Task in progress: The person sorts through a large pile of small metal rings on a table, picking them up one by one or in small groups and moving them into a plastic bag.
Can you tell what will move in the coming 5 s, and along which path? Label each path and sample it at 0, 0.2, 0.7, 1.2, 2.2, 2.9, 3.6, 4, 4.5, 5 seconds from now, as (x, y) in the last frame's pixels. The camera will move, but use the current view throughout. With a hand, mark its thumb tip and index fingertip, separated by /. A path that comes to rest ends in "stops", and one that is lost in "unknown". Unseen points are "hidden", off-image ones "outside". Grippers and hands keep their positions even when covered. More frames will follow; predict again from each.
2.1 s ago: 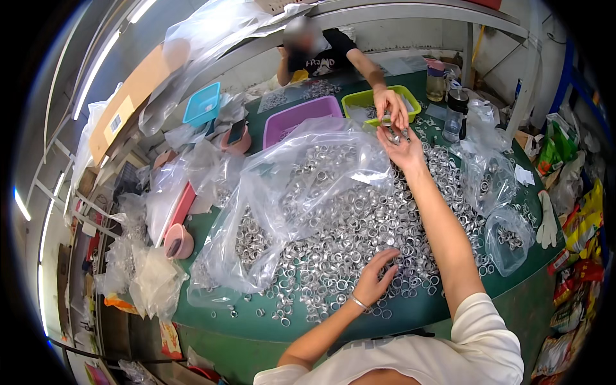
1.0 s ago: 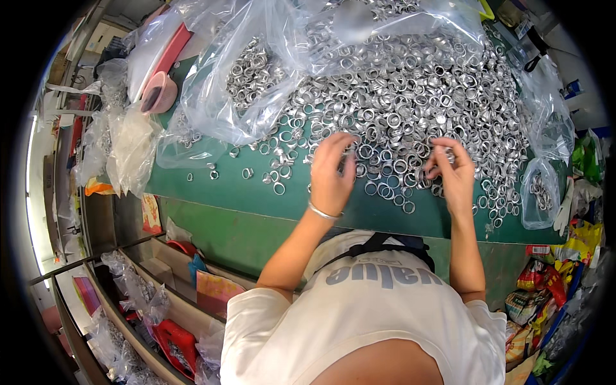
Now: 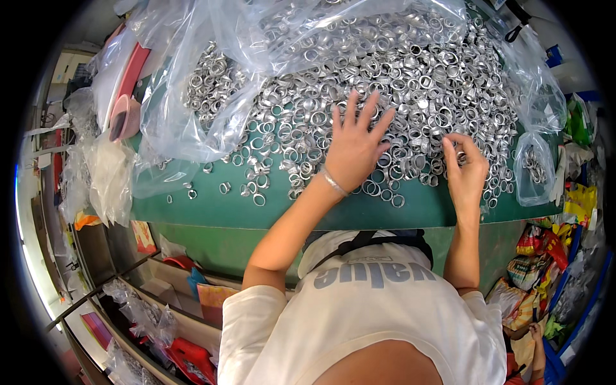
silver metal ring: (460, 155) (461, 157) (467, 157) (473, 158) (425, 171) (416, 171) (424, 173) (427, 174) (433, 176) (441, 178)
left hand: (378, 139)/(392, 110) (358, 161)/(373, 138) (393, 148)/(405, 115) (353, 177)/(358, 155) (408, 185)/(414, 157) (409, 181)/(416, 168) (418, 184)/(426, 156) (418, 185)/(427, 163) (428, 186)/(437, 165) (433, 189)/(439, 166)
right hand: (446, 144)/(449, 140) (450, 141)/(447, 131) (421, 138)/(416, 126) (461, 144)/(461, 134) (434, 179)/(424, 154) (423, 180)/(412, 174) (431, 181)/(426, 170) (434, 182)/(433, 168) (439, 183)/(440, 169) (446, 187)/(451, 175)

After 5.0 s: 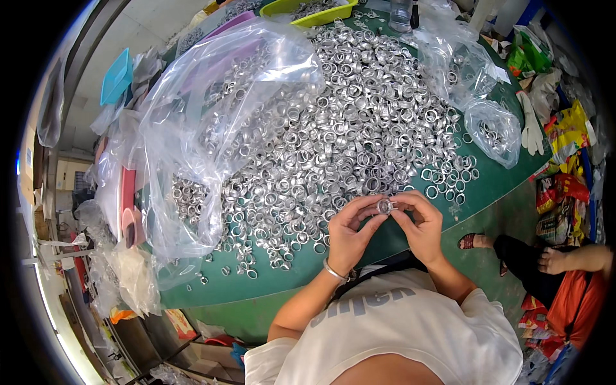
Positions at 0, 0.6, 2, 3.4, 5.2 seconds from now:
silver metal ring: (384, 206) (416, 183) hidden hidden hidden
left hand: (381, 219)/(378, 197) (374, 215)/(372, 194) (308, 226)/(301, 211) (308, 231)/(302, 218) (319, 236)/(314, 220)
right hand: (393, 212)/(392, 199) (419, 190)/(419, 177) (337, 200)/(329, 191) (389, 189)/(389, 178) (397, 218)/(397, 206)

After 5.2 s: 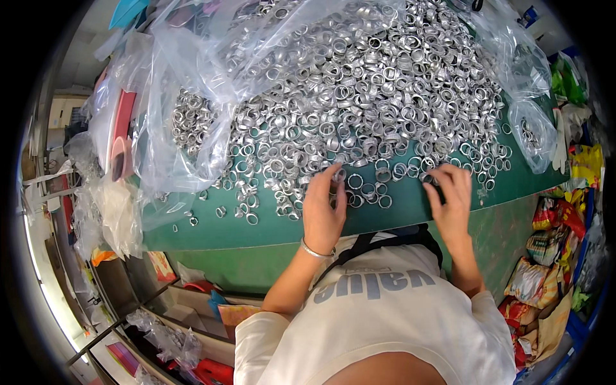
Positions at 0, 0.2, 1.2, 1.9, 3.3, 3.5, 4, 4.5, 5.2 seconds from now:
handful of silver rings: hidden hidden (357, 194) hidden (366, 212) (389, 195) (375, 203) (362, 210) hidden
silver metal ring: hidden hidden hidden hidden (319, 206) (320, 206) (322, 205) (333, 209) hidden
left hand: (339, 186)/(339, 167) (330, 181)/(329, 160) (367, 204)/(368, 184) (344, 207)/(343, 186) (364, 228)/(366, 216) (338, 217)/(339, 203) (327, 215)/(319, 199) (340, 219)/(327, 201) (311, 208)/(294, 197)
right hand: (428, 186)/(432, 174) (416, 178)/(416, 169) (403, 187)/(402, 176) (402, 198)/(400, 184) (361, 221)/(351, 206) (386, 190)/(375, 185) (349, 197)/(345, 189) (347, 196)/(339, 195) (318, 198)/(317, 186)

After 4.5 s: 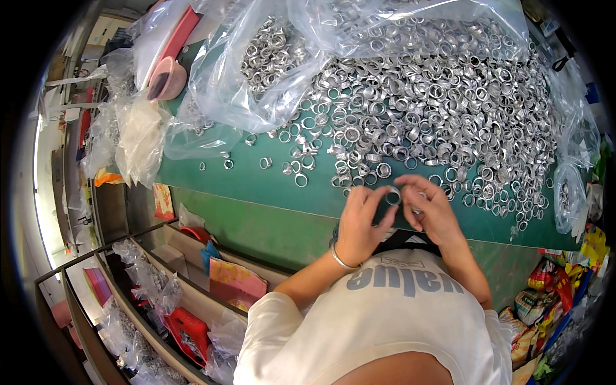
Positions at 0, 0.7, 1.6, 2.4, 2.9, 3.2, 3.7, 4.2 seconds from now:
handful of silver rings: (417, 207) hidden (395, 207) (401, 190) (414, 181) (422, 175) (425, 179) (415, 186)
left hand: (391, 209)/(389, 187) (363, 189)/(352, 172) (378, 207)/(363, 184) (339, 179)/(329, 165) (346, 176)/(334, 162) (325, 160)/(317, 148) (325, 176)/(314, 163) (327, 170)/(323, 157)
right hand: (409, 189)/(398, 185) (375, 181)/(378, 169) (384, 185)/(376, 192) (383, 190)/(378, 181) (371, 171)/(369, 160) (410, 169)/(411, 163) (408, 175)/(408, 165) (397, 183)/(396, 173)

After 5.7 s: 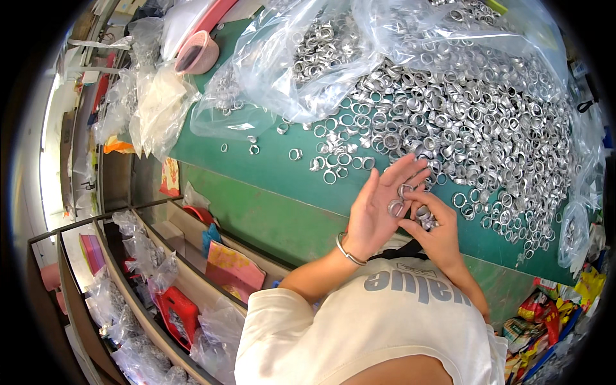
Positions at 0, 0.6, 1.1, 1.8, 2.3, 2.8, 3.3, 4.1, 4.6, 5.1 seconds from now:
handful of silver rings: (425, 218) (457, 210) (547, 261) (554, 252) (526, 252) (525, 253) (520, 246) (522, 242) (515, 241) (560, 250)
silver metal ring: (397, 208) (443, 208) (500, 224) (557, 241) (524, 235) (519, 233) (521, 225) (516, 224) (509, 229) hidden
left hand: (373, 167)/(412, 154) (406, 177)/(436, 159) (428, 188)/(437, 164) (449, 200)/(454, 173) (518, 235)/(527, 226) (513, 232)/(519, 225) (513, 226)/(523, 215) (508, 231)/(515, 221) (499, 236)/(506, 225) (471, 209)/(480, 199)
right hand: (401, 220)/(407, 196) (444, 207)/(443, 198) (556, 253)/(556, 249) (557, 253)/(557, 245) (532, 243)/(522, 237) (529, 240)/(519, 234) (523, 232)/(514, 229) (517, 230)/(517, 218) (512, 231)/(509, 225) (561, 236)/(565, 234)

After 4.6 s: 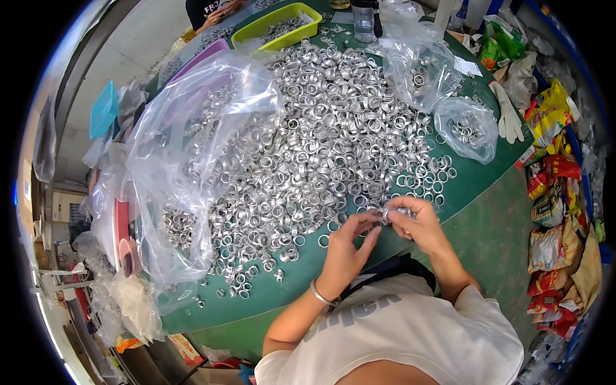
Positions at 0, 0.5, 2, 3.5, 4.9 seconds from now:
handful of silver rings: (402, 215) (471, 155) (378, 239) (395, 217) (455, 194)
small bunch of silver rings: hidden hidden hidden (350, 230) (341, 258)
left hand: (376, 231)/(374, 218) (340, 235)/(337, 224) (351, 251)/(343, 231) (364, 241)/(353, 234) (355, 246)/(360, 245)
right hand: (388, 214)/(384, 211) (457, 146)/(462, 138) (367, 223)/(364, 233) (387, 221)/(390, 214) (441, 179)/(441, 177)

